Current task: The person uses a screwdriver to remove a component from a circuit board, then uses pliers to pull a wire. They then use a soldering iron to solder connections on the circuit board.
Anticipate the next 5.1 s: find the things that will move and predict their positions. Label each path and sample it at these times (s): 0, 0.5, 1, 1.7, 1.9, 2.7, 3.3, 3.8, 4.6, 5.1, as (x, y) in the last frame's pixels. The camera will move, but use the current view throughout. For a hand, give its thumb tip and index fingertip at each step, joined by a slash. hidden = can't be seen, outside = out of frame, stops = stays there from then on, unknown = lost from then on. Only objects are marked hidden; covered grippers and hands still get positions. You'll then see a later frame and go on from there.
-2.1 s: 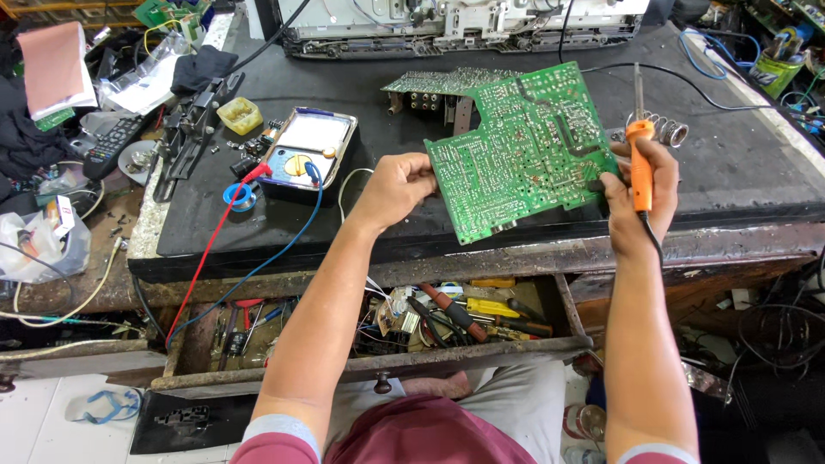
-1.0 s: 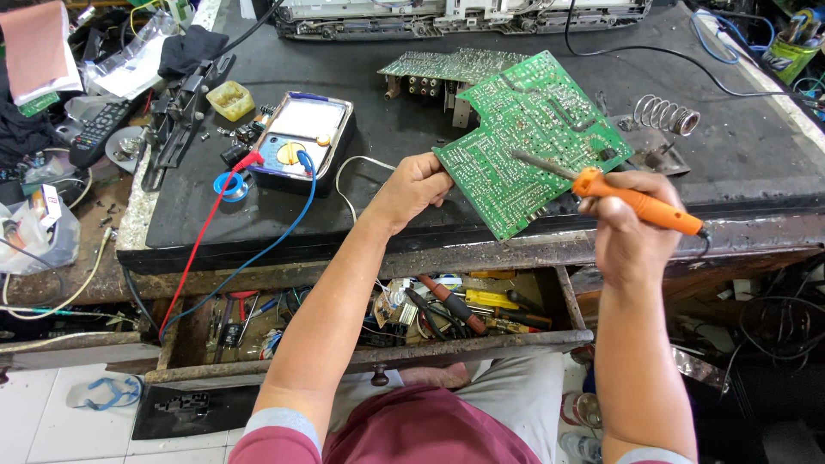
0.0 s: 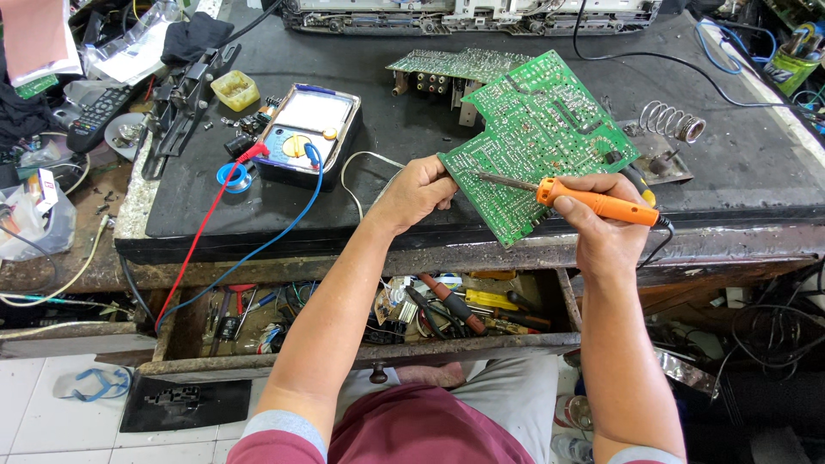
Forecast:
orange soldering iron: (577, 198) (571, 206) (575, 202) (578, 175) (580, 170) (572, 173) (576, 182) (576, 183) (574, 190) (571, 188)
white wire: (348, 161) (347, 161) (347, 162) (348, 162) (346, 161) (344, 164) (343, 164) (342, 164) (345, 165) (342, 188)
left hand: (460, 184)/(460, 188) (458, 184)/(463, 185) (459, 184)/(465, 183) (458, 184)/(469, 178) (460, 182)/(472, 174) (453, 185)/(466, 180) (452, 184)/(465, 181) (453, 183)/(468, 177) (452, 188)/(469, 177) (445, 194)/(437, 162)
right hand: (555, 198)/(576, 183) (544, 217)/(568, 194) (548, 215)/(569, 185) (555, 190)/(568, 161) (560, 181)/(572, 154) (554, 184)/(563, 158) (558, 190)/(571, 168) (564, 189)/(573, 168) (557, 200)/(568, 176) (554, 199)/(566, 171)

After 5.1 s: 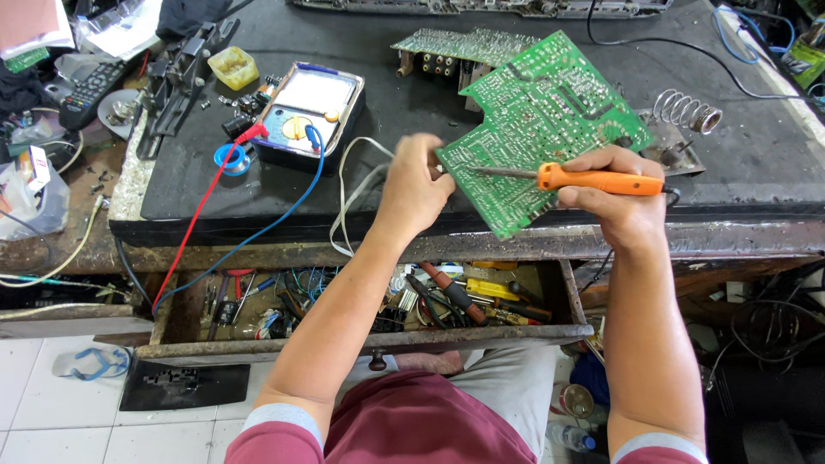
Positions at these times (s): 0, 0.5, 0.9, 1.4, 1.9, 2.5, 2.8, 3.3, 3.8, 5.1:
green circuit board: (541, 130) (545, 134) (555, 126) (520, 109) stops
orange soldering iron: (580, 179) (621, 203) (658, 180) (615, 158) (645, 220) (635, 232) (633, 230) (603, 212) (595, 180) (584, 159)
blue solder spool: (232, 160) (232, 160) (232, 160) (232, 160) (233, 161) (234, 162) (224, 153) (338, 178) (456, 205) (461, 200)
white wire: (344, 174) (366, 192) stops
left hand: (450, 182)/(442, 149) (464, 202)/(459, 177) (483, 205)/(473, 170) (470, 199)/(458, 157) (265, 135)/(244, 130) (225, 149)/(224, 132) (250, 165)/(236, 138) (415, 187)/(417, 196) (468, 197)/(458, 201) (469, 195)/(460, 199)
right hand: (562, 190)/(576, 161) (615, 212)/(620, 188) (656, 186)/(668, 168) (613, 162)/(620, 145) (640, 227)/(646, 205) (629, 236)/(638, 216) (624, 234)/(633, 214) (586, 219)/(601, 201) (577, 189)/(587, 167) (573, 173)/(579, 150)

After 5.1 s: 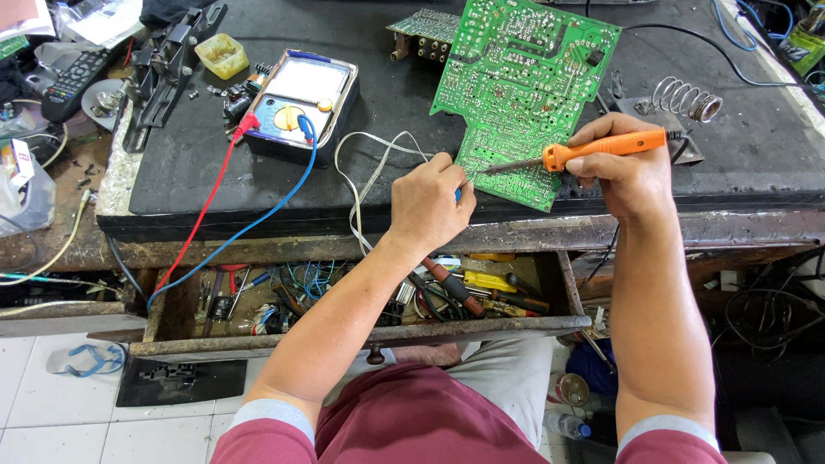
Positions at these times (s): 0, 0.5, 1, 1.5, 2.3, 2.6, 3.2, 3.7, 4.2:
orange soldering iron: (584, 151) (583, 146) (571, 130) (576, 132) (577, 134) (582, 136) stops
right hand: (574, 164)/(579, 141) (573, 166)/(571, 141) (554, 155)/(554, 136) (560, 153)/(561, 132) (564, 155)/(564, 131) (568, 155)/(569, 132) stops

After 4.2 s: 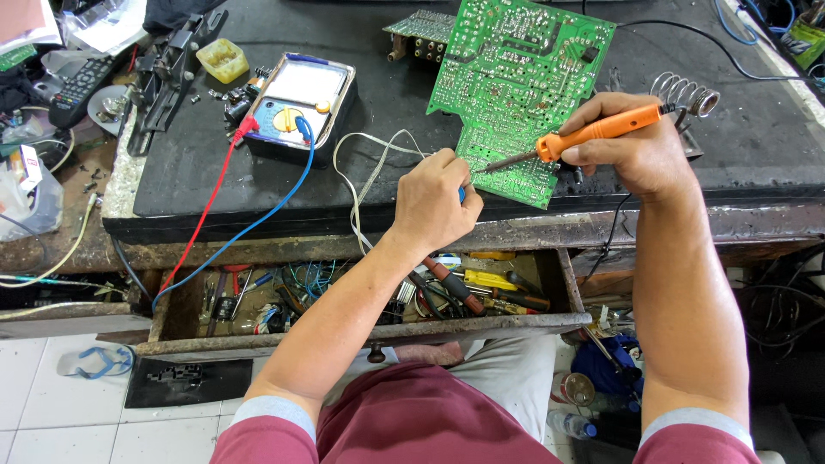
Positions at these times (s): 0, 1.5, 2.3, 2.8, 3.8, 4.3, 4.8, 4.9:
orange soldering iron: (580, 137) (583, 151) (559, 186) (560, 176) (606, 174) (596, 171) stops
blue solder spool: (462, 195) hidden (368, 124) stops
left hand: (465, 189)/(460, 189) (442, 138)/(436, 149) (460, 188)/(451, 158) (478, 179)/(468, 148) (466, 164)/(470, 153) (465, 164)/(465, 159) stops
right hand: (564, 158)/(564, 134) (567, 169)/(570, 147) (525, 207)/(544, 179) (524, 194)/(548, 171) (605, 175)/(606, 162) (593, 174)/(597, 162) stops

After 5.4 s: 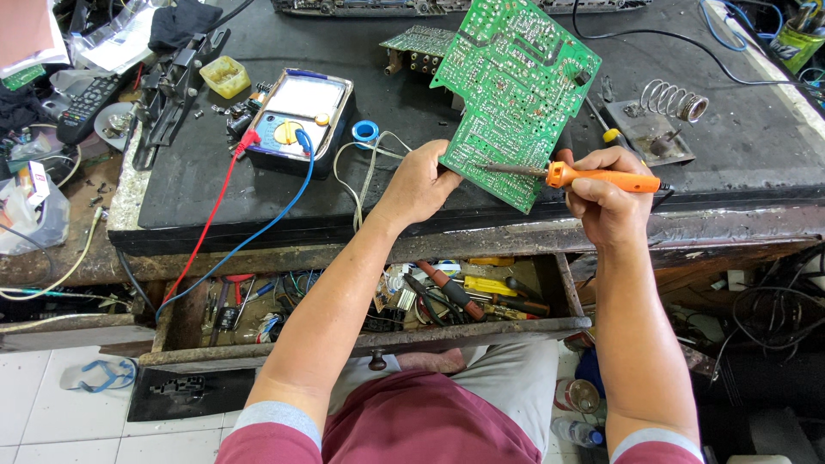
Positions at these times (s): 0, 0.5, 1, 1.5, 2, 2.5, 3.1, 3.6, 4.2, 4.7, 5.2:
orange soldering iron: (584, 177) (577, 192) (577, 193) (582, 190) (581, 178) (582, 173) (582, 165) stops
right hand: (578, 184)/(583, 167) (572, 200)/(578, 185) (564, 200)/(578, 182) (570, 194)/(581, 180) (574, 185)/(581, 168) (578, 177)/(582, 160) (576, 172)/(580, 154) (579, 172)/(585, 155) (573, 172)/(578, 153) (564, 172)/(573, 148) (562, 174)/(571, 148)

